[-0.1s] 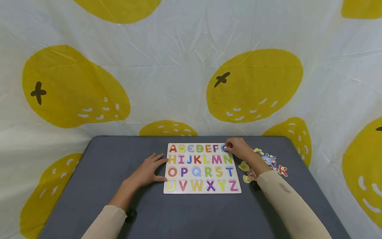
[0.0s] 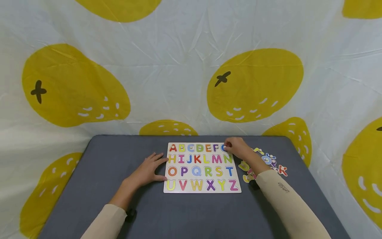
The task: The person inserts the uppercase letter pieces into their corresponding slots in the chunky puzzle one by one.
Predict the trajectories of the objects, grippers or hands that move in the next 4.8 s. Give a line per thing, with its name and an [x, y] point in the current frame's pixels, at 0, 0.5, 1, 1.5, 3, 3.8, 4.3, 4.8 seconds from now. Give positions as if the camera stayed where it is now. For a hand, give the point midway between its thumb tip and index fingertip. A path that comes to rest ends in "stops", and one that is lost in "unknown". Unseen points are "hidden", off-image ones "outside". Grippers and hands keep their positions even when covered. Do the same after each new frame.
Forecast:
right hand: [228, 149] [228, 148] [236, 150] [253, 152] [283, 169] [285, 183] [287, 192] [287, 189]

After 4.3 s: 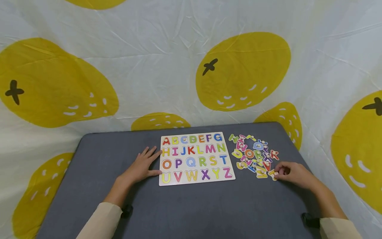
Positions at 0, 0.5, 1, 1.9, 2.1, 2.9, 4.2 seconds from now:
yellow letter H piece: [273, 175] [274, 172] [259, 160] [190, 145] [179, 147] [165, 152] [166, 152]
right hand: [280, 176] [279, 173] [264, 163] [193, 146] [182, 147] [169, 152] [231, 136]

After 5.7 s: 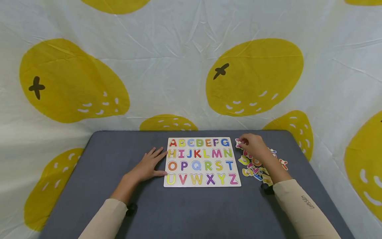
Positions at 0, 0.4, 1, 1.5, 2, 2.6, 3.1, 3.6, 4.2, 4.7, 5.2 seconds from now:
pink letter I piece: [239, 143] [217, 144] [190, 151] [182, 153] stops
blue letter J piece: [273, 151] [273, 151] [273, 151] [273, 151] [273, 151] [273, 151] [273, 151] [272, 151] [271, 151] [271, 147] [257, 142]
right hand: [243, 144] [221, 147] [191, 151] [184, 154] [184, 153] [203, 145] [242, 144] [271, 147] [275, 151] [277, 147] [263, 142]

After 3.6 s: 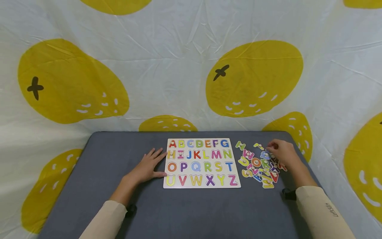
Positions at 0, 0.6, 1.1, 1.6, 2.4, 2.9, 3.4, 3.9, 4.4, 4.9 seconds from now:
blue letter J piece: [271, 152] [270, 152] [271, 148] [257, 143] [216, 151] [195, 155] [190, 155] stops
right hand: [271, 148] [274, 152] [277, 148] [263, 143] [220, 150] [198, 154] [193, 155] [193, 154] [207, 147] [247, 146]

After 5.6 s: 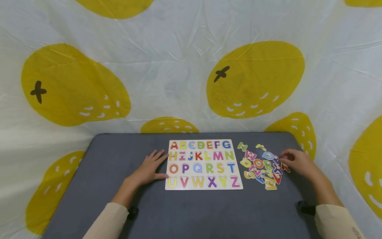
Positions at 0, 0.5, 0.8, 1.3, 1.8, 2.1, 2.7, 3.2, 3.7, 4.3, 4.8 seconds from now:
red letter K piece: [285, 167] [286, 166] [286, 164] [273, 158] [247, 155] [231, 156] [202, 156] [198, 156] stops
right hand: [284, 160] [288, 166] [289, 164] [276, 158] [250, 156] [233, 156] [204, 155] [199, 156] [199, 156] [220, 151] [251, 147]

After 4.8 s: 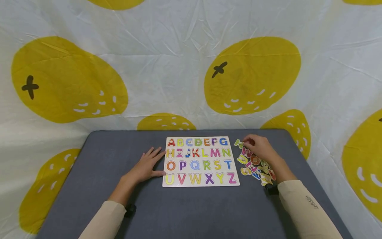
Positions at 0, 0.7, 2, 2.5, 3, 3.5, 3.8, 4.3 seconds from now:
yellow letter L piece: [257, 144] [256, 144] [228, 146] [209, 151] [204, 153] stops
right hand: [248, 144] [262, 144] [232, 144] [212, 151] [205, 155] [205, 153] [205, 153] [221, 147]

